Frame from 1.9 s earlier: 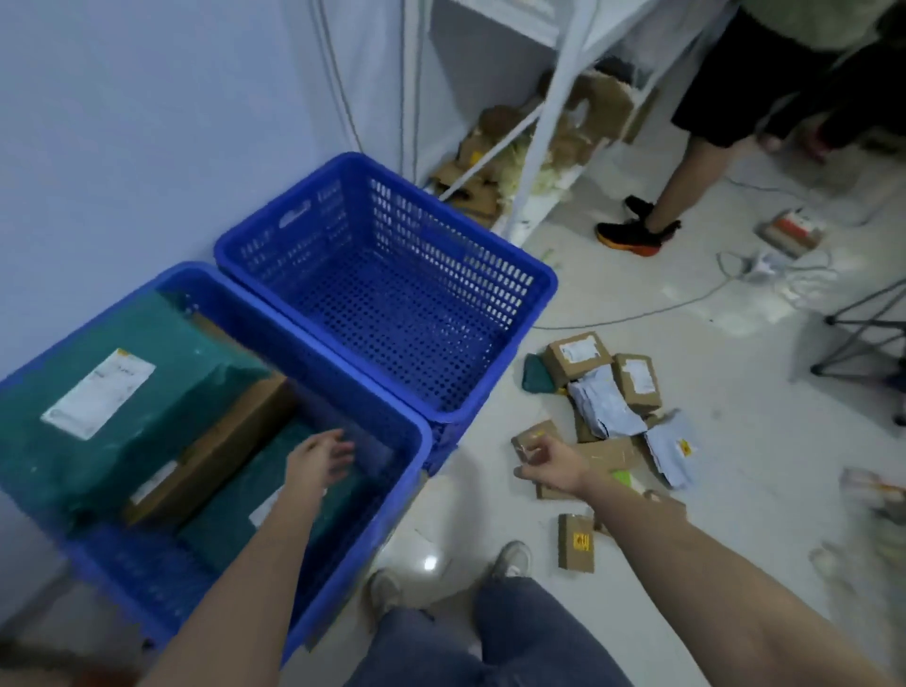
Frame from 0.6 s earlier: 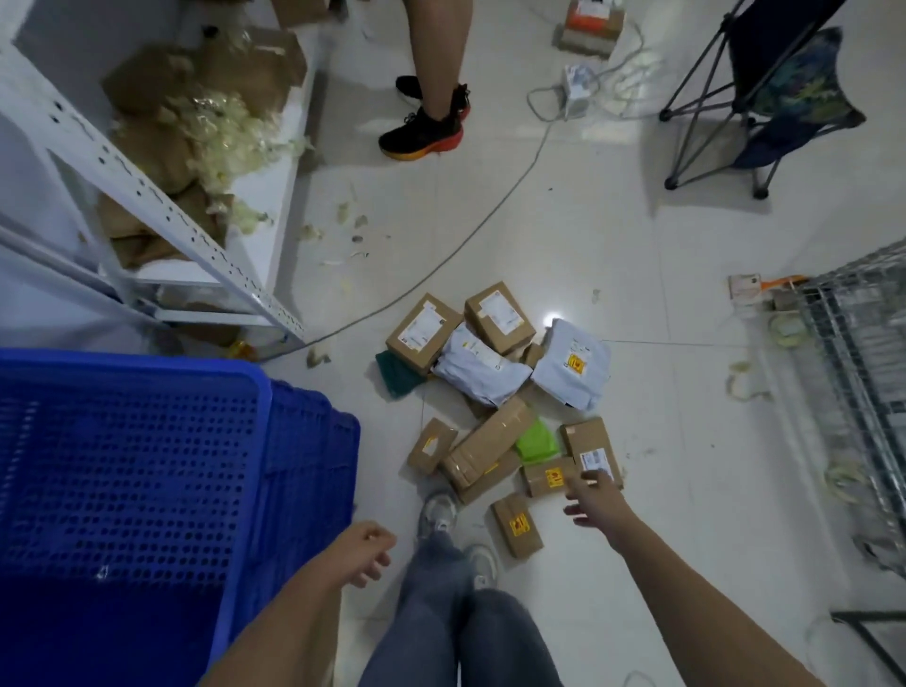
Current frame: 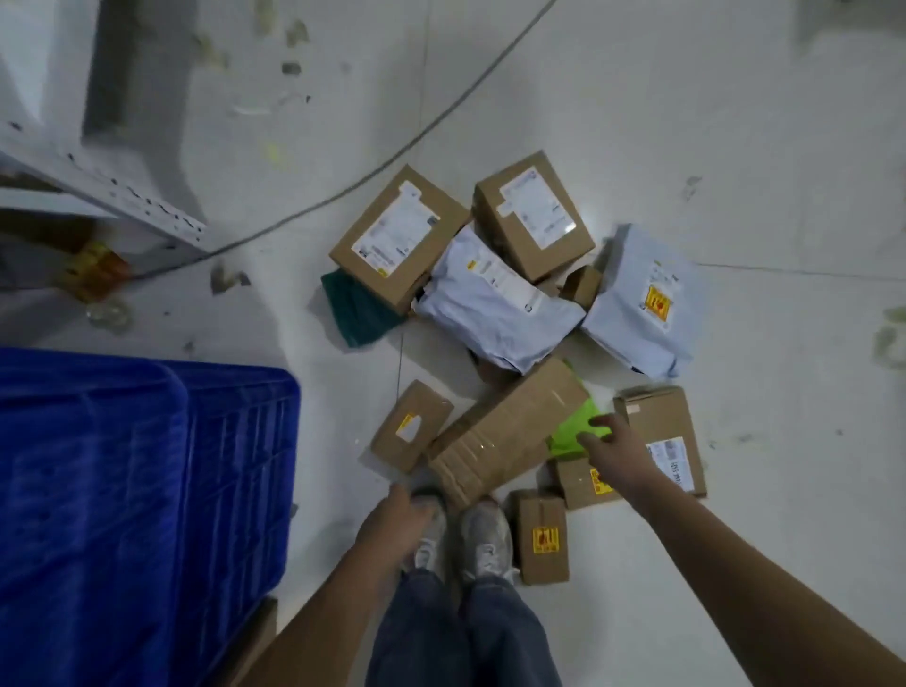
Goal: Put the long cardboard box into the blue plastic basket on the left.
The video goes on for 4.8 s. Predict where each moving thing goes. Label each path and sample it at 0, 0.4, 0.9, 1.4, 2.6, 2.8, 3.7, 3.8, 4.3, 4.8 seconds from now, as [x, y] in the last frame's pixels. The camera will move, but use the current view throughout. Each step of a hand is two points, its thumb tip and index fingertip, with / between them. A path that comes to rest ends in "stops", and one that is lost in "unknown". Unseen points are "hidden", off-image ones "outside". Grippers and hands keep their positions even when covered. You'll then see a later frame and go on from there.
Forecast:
long taped cardboard box: [507, 432] [505, 433] [469, 455] [441, 439] hidden hidden hidden hidden hidden outside
left hand: [431, 501]/[411, 493] [435, 440]/[438, 467] [391, 469]/[384, 468] [382, 429]/[386, 431] unknown
right hand: [576, 438]/[584, 430] [553, 366]/[560, 370] [523, 432]/[538, 433] [461, 506]/[540, 410] unknown

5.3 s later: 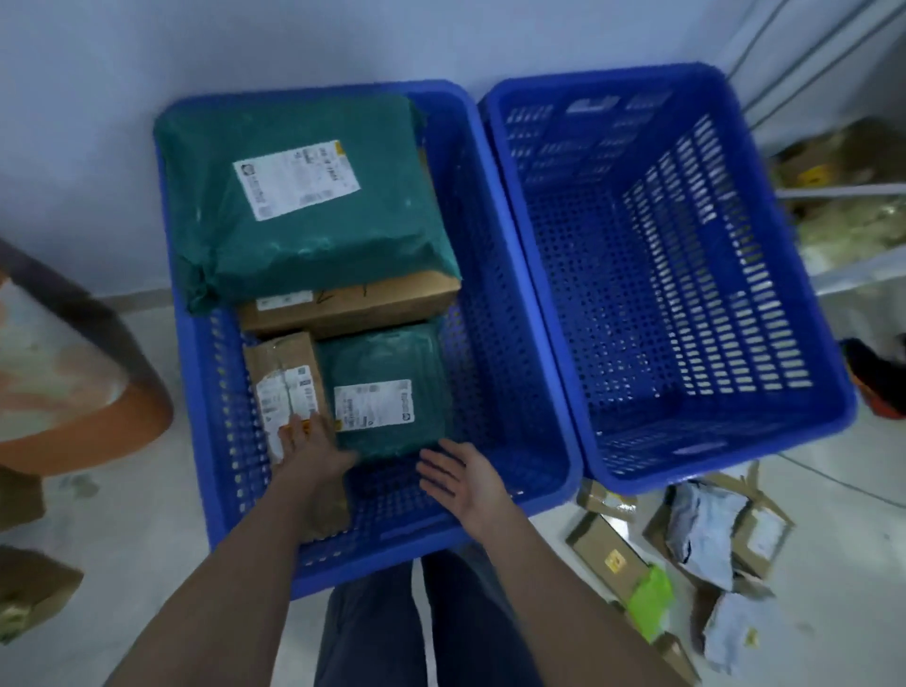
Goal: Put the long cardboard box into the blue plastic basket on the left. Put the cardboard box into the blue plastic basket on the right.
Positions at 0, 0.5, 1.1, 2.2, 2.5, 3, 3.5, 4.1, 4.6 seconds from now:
flat cardboard box with 12V4A label: [612, 558] [612, 558] [612, 558] [620, 557] [613, 557] [609, 563] [618, 567] [714, 543] [905, 529]
left hand: [354, 450]/[306, 414] [603, 510]/[609, 499] [629, 591]/[616, 604] [606, 533]/[593, 529] [603, 536]/[594, 535] [614, 512]/[596, 523] [606, 538]/[608, 536] [704, 498]/[693, 493] [861, 488]/[846, 471]
right hand: [455, 444]/[438, 448] [638, 571]/[631, 544] outside [648, 570]/[648, 588] [646, 564]/[636, 571] [663, 580]/[633, 579] [630, 598]/[624, 595] [754, 582]/[730, 568] outside

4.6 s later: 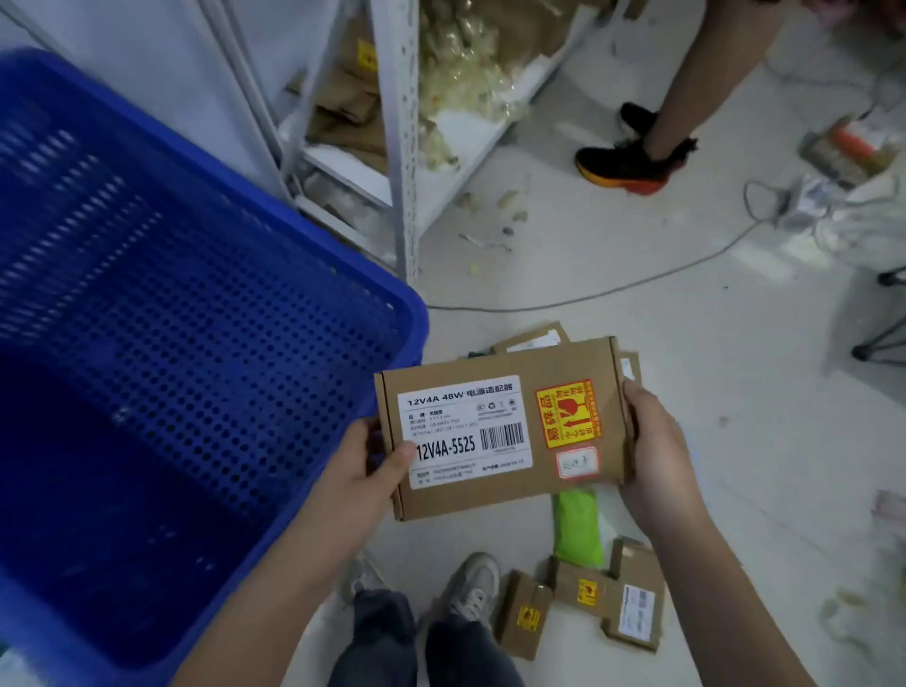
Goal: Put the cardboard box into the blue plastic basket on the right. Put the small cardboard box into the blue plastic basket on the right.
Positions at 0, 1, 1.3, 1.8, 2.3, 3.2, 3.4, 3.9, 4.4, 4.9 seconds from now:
flat cardboard box with 12V4A label: [505, 428] [233, 474] [270, 478] [283, 483] stops
left hand: [408, 437]/[407, 415] [206, 534]/[199, 538] [253, 524]/[217, 534] [262, 526]/[247, 525] [265, 487]/[266, 502] [488, 530]/[478, 532] [468, 512]/[465, 521] [461, 465]/[442, 467] [453, 464]/[452, 481] [454, 453]/[459, 466]
right hand: [623, 384]/[587, 387] [276, 426]/[281, 392] [315, 442]/[321, 417] [333, 453]/[334, 424] [313, 437]/[324, 434] [579, 513]/[576, 514] [557, 535]/[554, 536] [529, 470]/[524, 473] [494, 458]/[496, 458] [506, 466]/[516, 472]

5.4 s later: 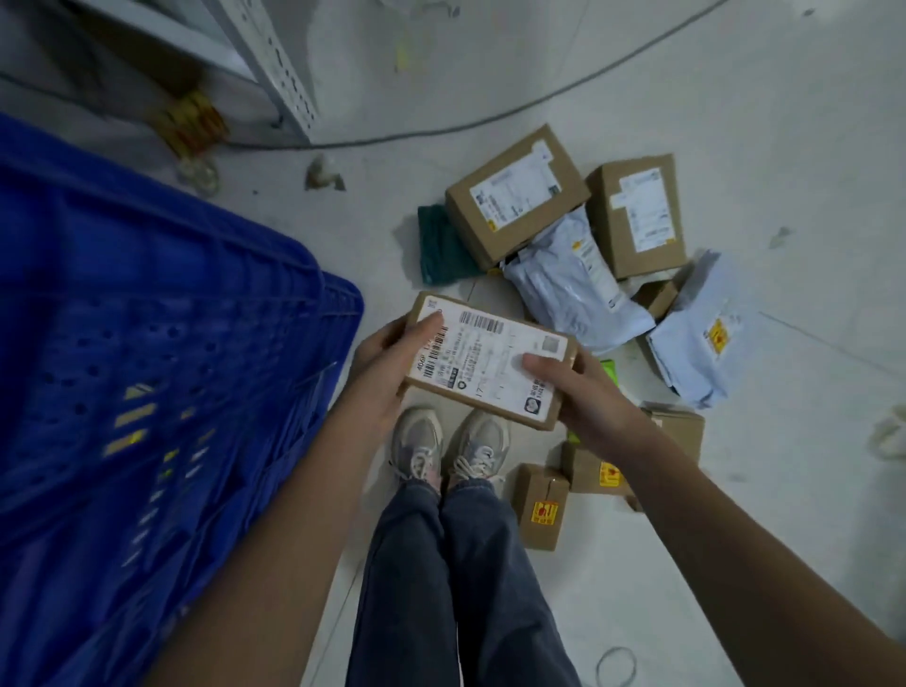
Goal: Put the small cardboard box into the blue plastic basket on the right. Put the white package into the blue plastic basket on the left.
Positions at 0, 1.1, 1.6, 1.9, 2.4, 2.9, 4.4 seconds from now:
small cardboard box with shipping label: [488, 360] hidden [99, 292] [161, 296] [172, 285] [57, 302] [57, 302]

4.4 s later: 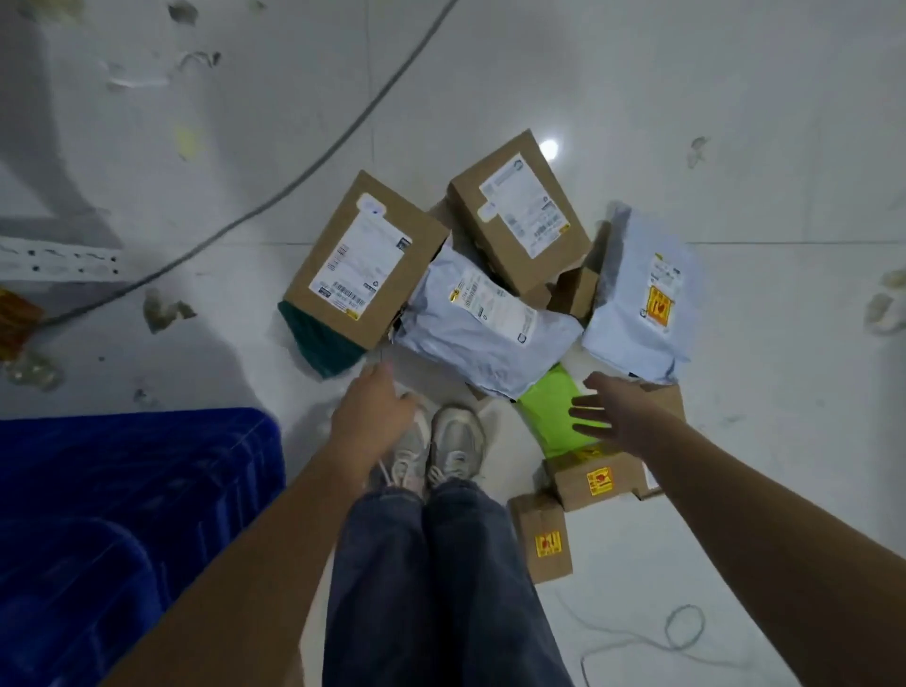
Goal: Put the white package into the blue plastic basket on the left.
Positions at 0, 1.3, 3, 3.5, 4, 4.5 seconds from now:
white plastic mailer package: [484, 323] [502, 349] outside hidden hidden outside
left hand: [410, 392]/[396, 362] [464, 318]/[458, 320] unknown
right hand: [582, 381]/[578, 388] [591, 372]/[566, 370] outside unknown

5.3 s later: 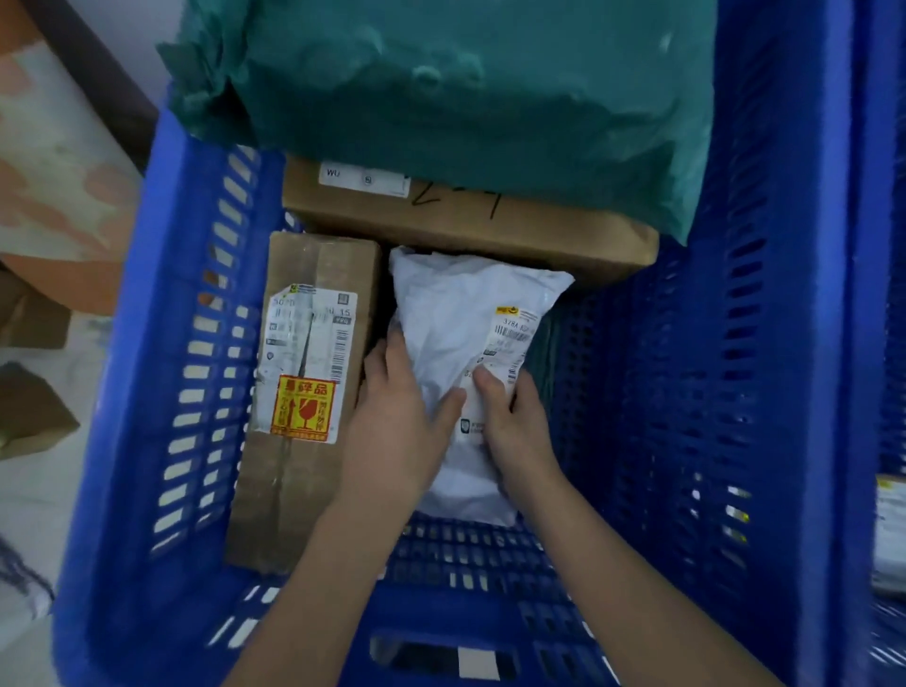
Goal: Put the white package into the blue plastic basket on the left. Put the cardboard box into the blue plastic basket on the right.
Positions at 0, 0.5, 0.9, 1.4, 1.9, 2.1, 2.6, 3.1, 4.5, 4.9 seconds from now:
white plastic mailer package: [460, 380] [450, 379] [424, 370] stops
large cardboard box with white label and yellow-edged sticker: [865, 642] [865, 642] [865, 642] [865, 642] [865, 642] [865, 642] [865, 642] [863, 642] outside outside
left hand: [461, 390]/[400, 316] [463, 411]/[457, 337] outside outside outside outside [898, 660]/[882, 613] [905, 640]/[852, 587] outside unknown
right hand: [473, 370]/[478, 360] [517, 382]/[534, 359] unknown

